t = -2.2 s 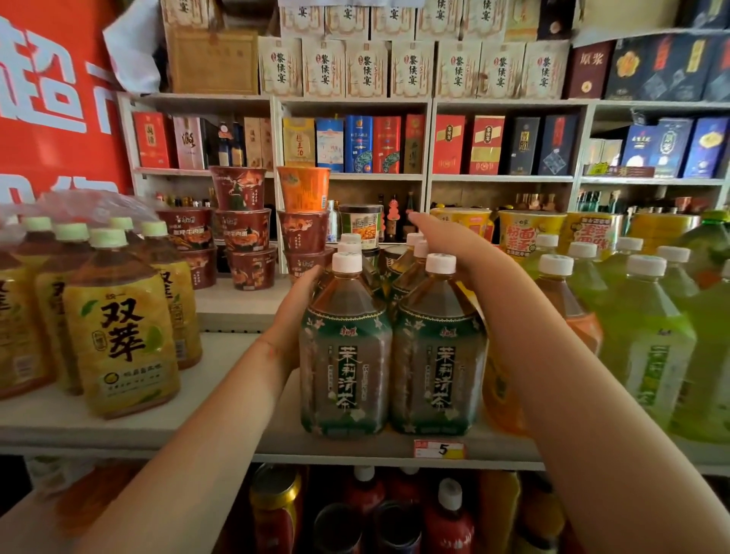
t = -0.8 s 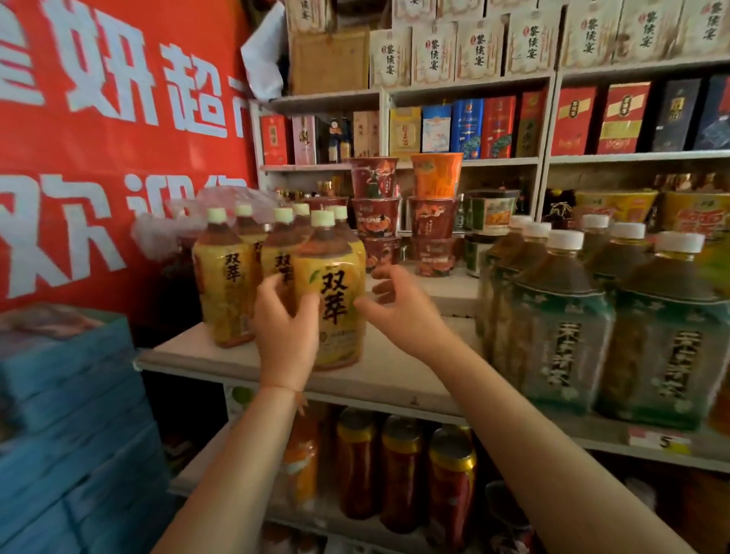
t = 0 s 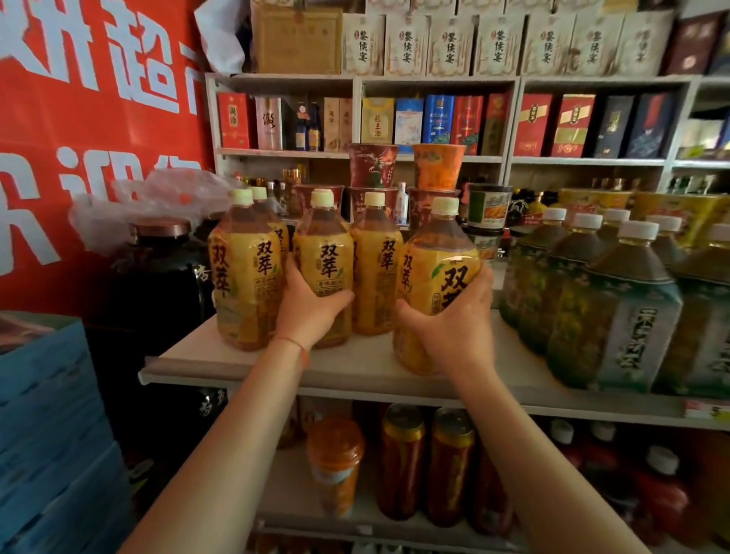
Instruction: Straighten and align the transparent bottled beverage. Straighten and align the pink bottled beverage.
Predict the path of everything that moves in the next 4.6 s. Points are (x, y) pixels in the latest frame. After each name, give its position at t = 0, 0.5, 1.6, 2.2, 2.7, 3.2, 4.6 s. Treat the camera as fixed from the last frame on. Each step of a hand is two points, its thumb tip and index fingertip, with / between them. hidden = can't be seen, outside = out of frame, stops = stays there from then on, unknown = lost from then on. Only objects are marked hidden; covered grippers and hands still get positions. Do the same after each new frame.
yellow-label tea bottle: (438, 291) (438, 292) (515, 295) (501, 295) (486, 296) (474, 228) (474, 228)
yellow-label tea bottle: (323, 272) (344, 282) (453, 292) (436, 290) (416, 291) (395, 287) (395, 287)
yellow-label tea bottle: (246, 274) (246, 274) (246, 274) (246, 274) (246, 274) (246, 274) (341, 292)
left hand: (354, 287)/(290, 249) (367, 276)/(317, 268) (438, 255)/(408, 253) (427, 255)/(415, 255) (406, 253)/(400, 252) (260, 242)/(265, 236) (274, 267)/(288, 263)
right hand: (395, 300)/(482, 252) (415, 301)/(450, 278) (483, 270)/(539, 229) (472, 265)/(534, 226) (457, 261)/(517, 223) (383, 217)/(405, 184) (301, 240)/(326, 232)

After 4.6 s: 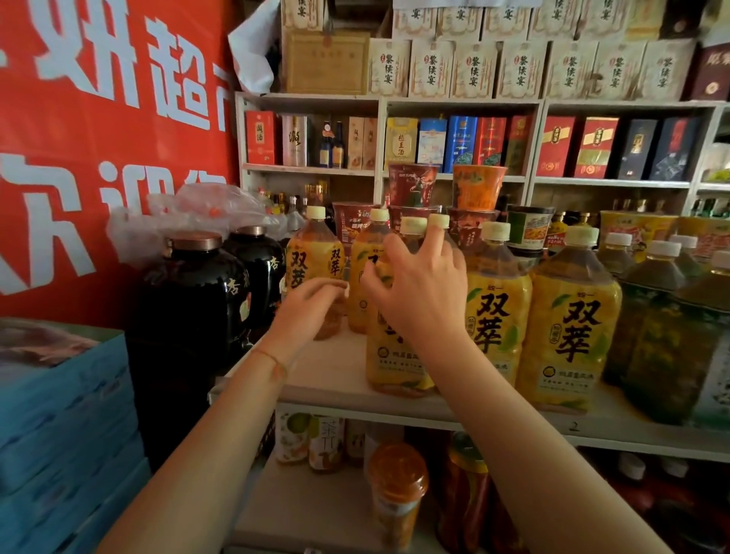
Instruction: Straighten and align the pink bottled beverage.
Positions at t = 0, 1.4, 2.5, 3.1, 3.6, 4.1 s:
yellow-label tea bottle: (493, 311) (513, 317) (485, 313) (479, 315) stops
yellow-label tea bottle: (443, 249) (443, 249) (443, 249) (434, 286) (429, 286) (450, 283)
yellow-label tea bottle: (405, 314) (627, 318) (574, 323) stops
left hand: (340, 288)/(352, 284) (524, 300)/(500, 266) (525, 363)/(442, 278) (427, 293)/(417, 284) (426, 264)/(415, 267) (446, 260)/(442, 275)
right hand: (375, 263)/(396, 255) (581, 270)/(656, 209) (529, 288)/(603, 247) (469, 272)/(477, 236) (447, 263)/(468, 251) (462, 244)/(463, 257)

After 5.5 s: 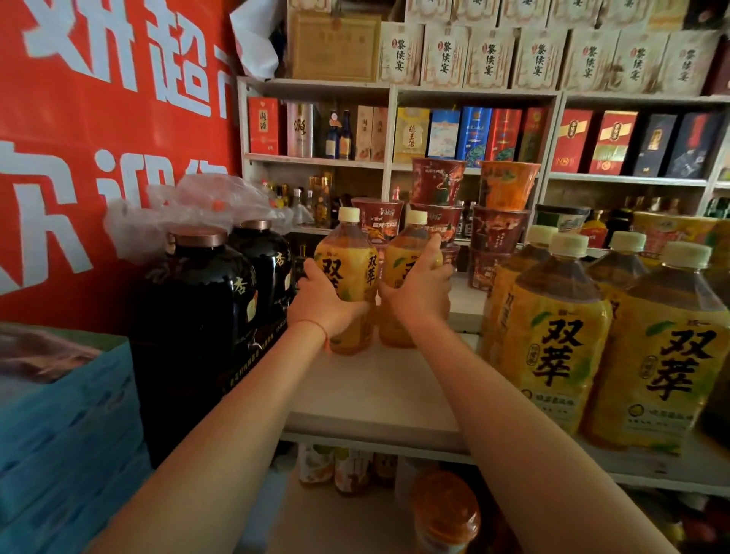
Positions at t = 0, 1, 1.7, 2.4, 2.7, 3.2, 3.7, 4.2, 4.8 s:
yellow-label tea bottle: (552, 339) (552, 339) (552, 339) (552, 339) (529, 336) (517, 334) (506, 333) (498, 334) (498, 334)
yellow-label tea bottle: (662, 352) (662, 352) (662, 352) (662, 352) (656, 354) (609, 344) (587, 341) (626, 350) (625, 351)
yellow-label tea bottle: (346, 282) (385, 318) (442, 325) (452, 333) stops
yellow-label tea bottle: (409, 280) (442, 312) hidden hidden (469, 257) stops
left hand: (375, 300)/(305, 256) (409, 346)/(338, 291) (439, 354)/(404, 295) (607, 350)/(582, 281) (639, 343)/(606, 283) (621, 340)/(569, 286) (601, 340)/(554, 284) (622, 332)/(602, 279) outside
right hand: (380, 281)/(443, 235) (402, 279)/(450, 241) (425, 311)/(483, 263) outside (684, 303)/(624, 324) (642, 301)/(585, 319) (629, 303)/(574, 320) (693, 274)/(649, 269) outside

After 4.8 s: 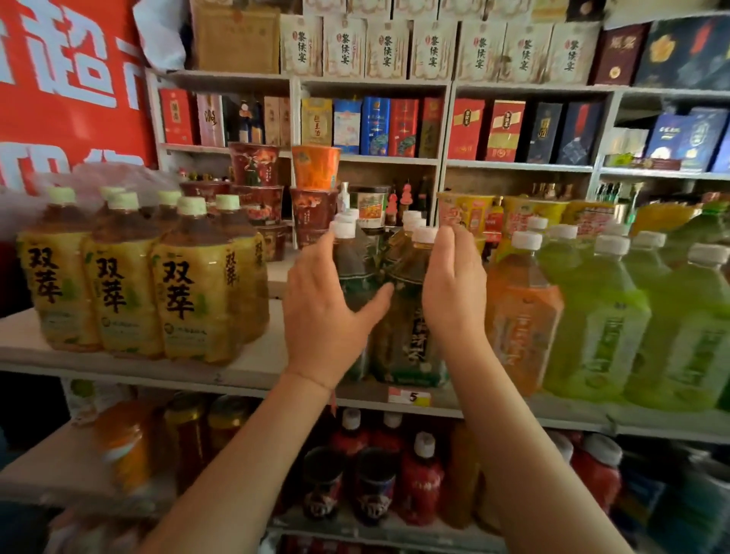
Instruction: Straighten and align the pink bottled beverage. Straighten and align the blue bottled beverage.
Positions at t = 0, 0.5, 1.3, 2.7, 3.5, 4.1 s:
lime-green drink bottle with white cap: (684, 331) (684, 331) (684, 331) (684, 331) (664, 332) (661, 332)
left hand: (386, 282)/(332, 232) (315, 250)/(321, 258) (383, 278)/(378, 244) (576, 310)/(551, 275) (657, 305)/(622, 266) (647, 302)/(610, 266)
right hand: (447, 230)/(435, 226) (463, 276)/(434, 294) (479, 263)/(482, 229) (635, 294)/(650, 243) (666, 293)/(691, 269) (684, 252)/(678, 273)

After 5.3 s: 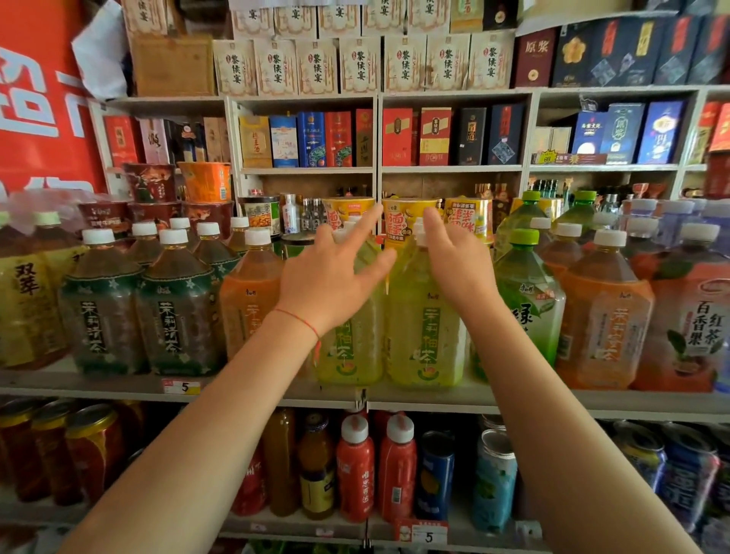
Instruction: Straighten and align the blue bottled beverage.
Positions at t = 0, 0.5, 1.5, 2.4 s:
left hand: (391, 246)/(379, 200) (366, 234)/(362, 229) (473, 257)/(465, 239) (462, 265)/(450, 263)
right hand: (428, 207)/(425, 253) (391, 229)/(405, 239) (505, 218)/(507, 210) (503, 232)/(518, 249)

